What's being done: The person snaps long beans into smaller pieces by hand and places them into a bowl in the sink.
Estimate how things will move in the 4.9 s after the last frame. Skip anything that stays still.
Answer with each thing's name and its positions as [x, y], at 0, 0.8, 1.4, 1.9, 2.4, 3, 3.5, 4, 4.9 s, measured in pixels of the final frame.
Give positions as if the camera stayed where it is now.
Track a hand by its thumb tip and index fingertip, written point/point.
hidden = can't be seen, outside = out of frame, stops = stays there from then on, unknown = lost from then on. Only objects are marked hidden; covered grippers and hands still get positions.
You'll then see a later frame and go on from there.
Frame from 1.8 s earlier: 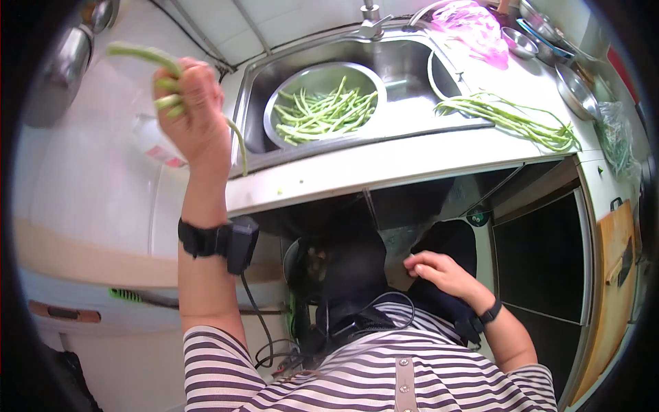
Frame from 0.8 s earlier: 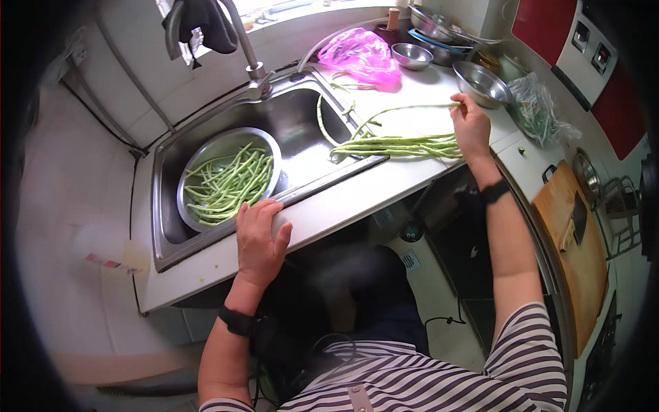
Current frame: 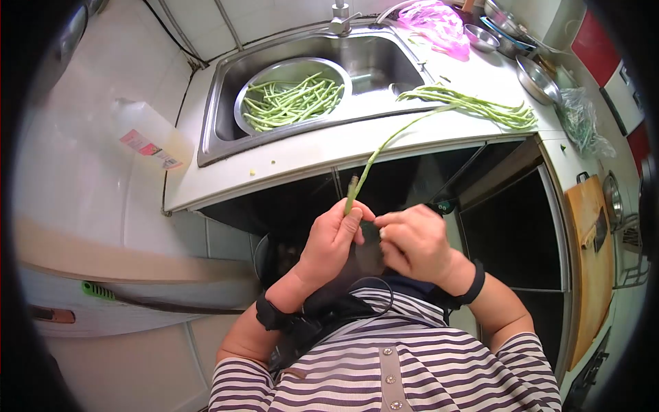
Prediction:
green long bean: [391, 139] [372, 266] [323, 235] [327, 236] [342, 217] [363, 246] [329, 220] [308, 219] [212, 199]
left hand: [359, 208]/[370, 216] [341, 205]/[357, 225] [195, 183]/[197, 190] [224, 173]/[225, 186] [214, 183]/[216, 191] [379, 208]/[370, 206] [289, 179]/[301, 179] [241, 192]/[259, 196] [156, 174]/[180, 158]
right hand: [384, 243]/[387, 233] [399, 203]/[386, 208] [386, 222]/[381, 227] [339, 254]/[336, 249] [373, 226]/[378, 230] [372, 190]/[361, 192] [374, 248]/[369, 248] [397, 225]/[394, 233] [304, 237]/[296, 250]

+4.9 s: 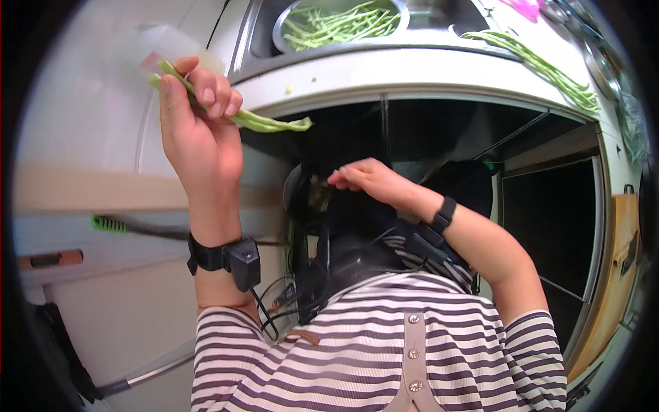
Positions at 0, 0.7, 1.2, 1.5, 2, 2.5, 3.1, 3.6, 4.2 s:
green long bean: hidden hidden [536, 57] [541, 56] [393, 69] [370, 79] [411, 124] [419, 144] [461, 114]
left hand: [161, 82]/[192, 61] [371, 17]/[362, 1] [431, 87]/[432, 75] [476, 82]/[463, 43] [438, 143]/[445, 152] [443, 188]/[431, 194] [204, 99]/[219, 133] [182, 96]/[181, 110] [165, 104]/[167, 124]
right hand: [340, 168]/[330, 183] [532, 145]/[525, 143] [569, 70]/[568, 67] [548, 73]/[548, 60] [417, 218]/[411, 208] [443, 190]/[445, 187] [395, 170]/[397, 161] [437, 157]/[443, 147] [496, 122]/[495, 146]

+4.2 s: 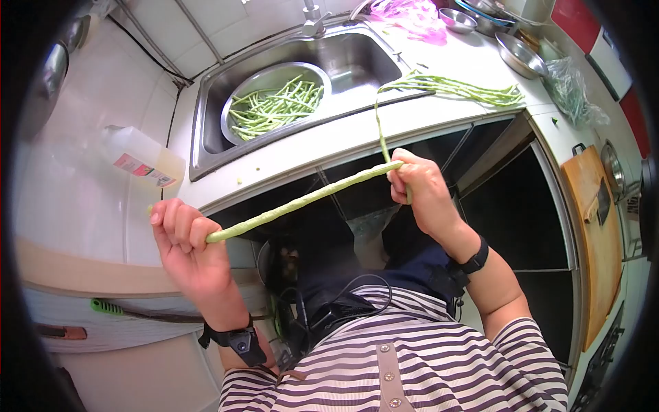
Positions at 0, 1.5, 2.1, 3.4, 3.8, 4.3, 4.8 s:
green long bean: [355, 179] [297, 197] [244, 191] [252, 126] [253, 58] [252, 9] hidden
left hand: [151, 211]/[155, 227] [226, 187]/[240, 179] [161, 166]/[182, 164] [172, 100]/[206, 84] [233, 3]/[231, 2] outside [319, 93]/[309, 81]
right hand: [399, 168]/[404, 187] [385, 215]/[381, 209] [424, 185]/[415, 191] [425, 198]/[420, 205] [426, 205]/[414, 208] [419, 203]/[408, 205] [410, 205]/[399, 204]

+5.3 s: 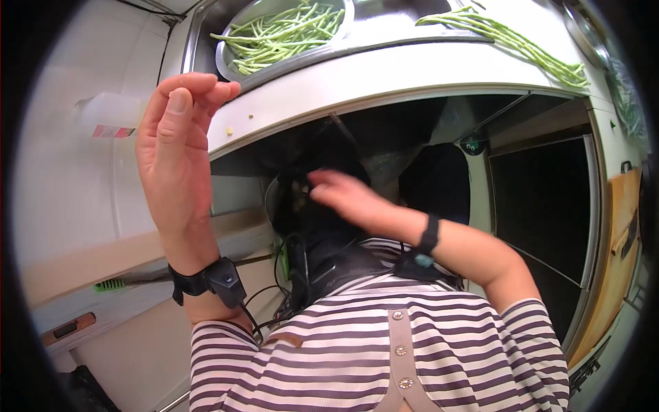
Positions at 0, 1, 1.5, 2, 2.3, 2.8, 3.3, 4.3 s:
green long bean: hidden [503, 1] [367, 89] [296, 162] [298, 153] [336, 254] [353, 268] [347, 260]
left hand: [174, 92]/[207, 78] [313, 131]/[327, 140] [394, 142]/[398, 99] [392, 184]/[390, 180] [397, 191]/[385, 185] [171, 180]/[199, 211] [113, 210]/[111, 224] [289, 181]/[292, 155]
right hand: [315, 193]/[309, 180] [555, 30]/[557, 24] [364, 210]/[352, 201] [409, 171]/[402, 139] [397, 194]/[406, 188] [348, 257]/[320, 223] [383, 242]/[390, 246] [462, 134]/[443, 144]

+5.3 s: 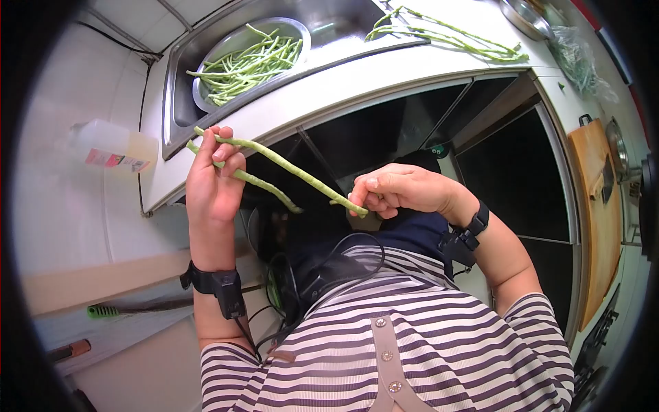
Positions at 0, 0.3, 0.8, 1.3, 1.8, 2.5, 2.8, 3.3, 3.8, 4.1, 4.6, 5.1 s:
green long bean: [278, 165] [283, 162] [181, 226] [119, 213] [153, 45] hidden hidden hidden hidden hidden hidden hidden
green long bean: hidden hidden hidden hidden [440, 25] [440, 25] outside [334, 130] [341, 148] [358, 167] [360, 230] [319, 195]
left hand: [204, 132]/[214, 129] [206, 133]/[215, 130] [106, 263]/[113, 232] [67, 224]/[72, 204] outside [262, 66]/[258, 51] [314, 100]/[317, 70] [374, 178]/[376, 149] [357, 197]/[354, 191] [367, 211]/[356, 210] [244, 158]/[278, 179] [154, 167]/[161, 176]
right hand: [368, 185]/[361, 210] [368, 197]/[366, 214] [379, 136]/[372, 142] [269, 218]/[268, 194] [403, 187]/[391, 192] [503, 45]/[504, 34] [494, 8]/[495, 9] [392, 177]/[399, 155] [382, 191]/[372, 171] [375, 206]/[375, 197] [347, 221]/[324, 205] [365, 215]/[369, 217]

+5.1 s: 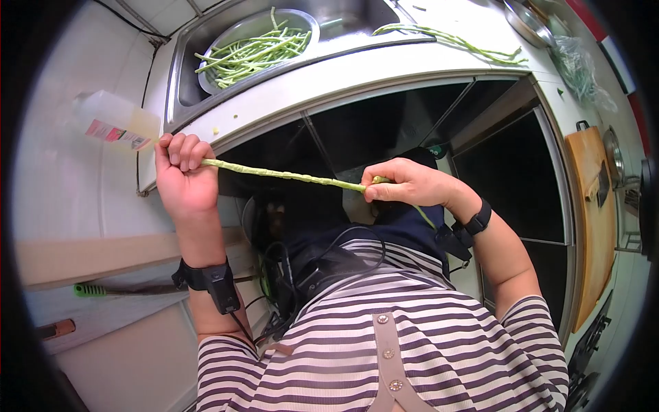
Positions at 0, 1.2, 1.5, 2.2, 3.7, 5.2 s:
green long bean: [319, 180] [216, 185] [155, 201] [149, 126] hidden hidden
green long bean: hidden hidden hidden hidden [349, 95] [353, 179]
left hand: [157, 138]/[164, 146] [82, 195]/[99, 204] [62, 226]/[75, 228] [61, 143]/[84, 113] [353, 125]/[369, 132] [317, 127]/[337, 134]
right hand: [366, 197]/[370, 201] [398, 126]/[388, 134] [321, 100]/[303, 95] [343, 178]/[335, 183] [388, 125]/[384, 105] [377, 126]/[367, 128]

